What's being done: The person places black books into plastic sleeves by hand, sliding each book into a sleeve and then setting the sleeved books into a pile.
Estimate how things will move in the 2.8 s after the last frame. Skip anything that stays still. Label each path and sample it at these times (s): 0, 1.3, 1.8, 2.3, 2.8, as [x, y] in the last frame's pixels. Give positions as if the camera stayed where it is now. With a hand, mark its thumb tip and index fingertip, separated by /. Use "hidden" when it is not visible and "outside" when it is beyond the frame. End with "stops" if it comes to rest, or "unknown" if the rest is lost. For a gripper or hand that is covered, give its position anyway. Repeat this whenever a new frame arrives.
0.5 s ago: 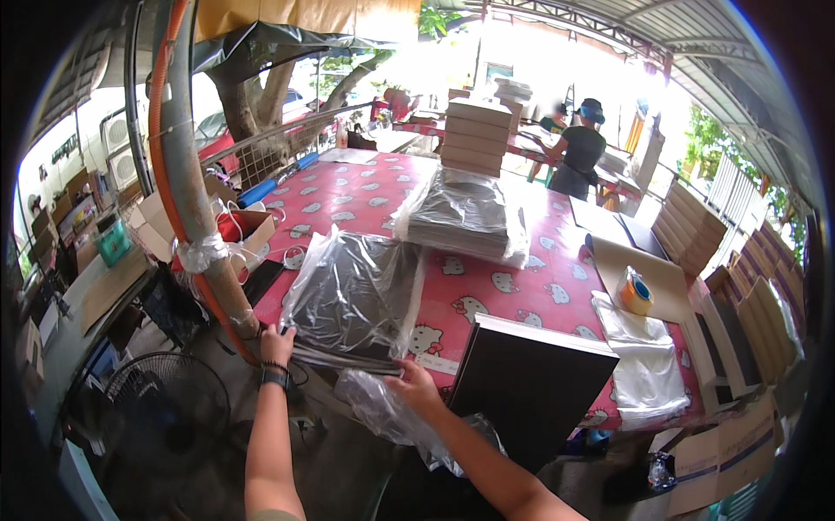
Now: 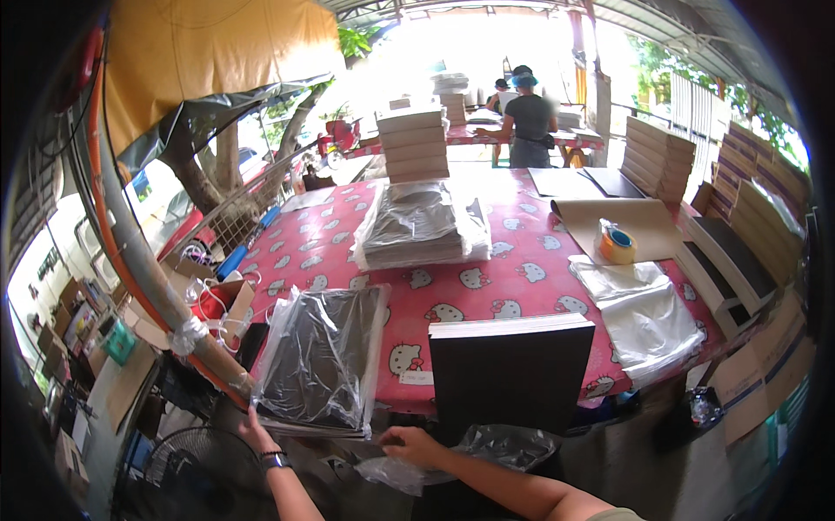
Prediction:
clear plastic sleeve: [398, 473] [520, 432] [523, 434] [515, 414] [528, 451]
left hand: [251, 409]/[251, 414] [500, 430]/[494, 420] [485, 423]/[487, 419] [501, 444]/[504, 432] [502, 454]/[503, 452]
right hand: [385, 451]/[379, 441] [535, 438]/[537, 430] [545, 432]/[540, 435] [510, 467]/[513, 456] [538, 417]/[527, 404]

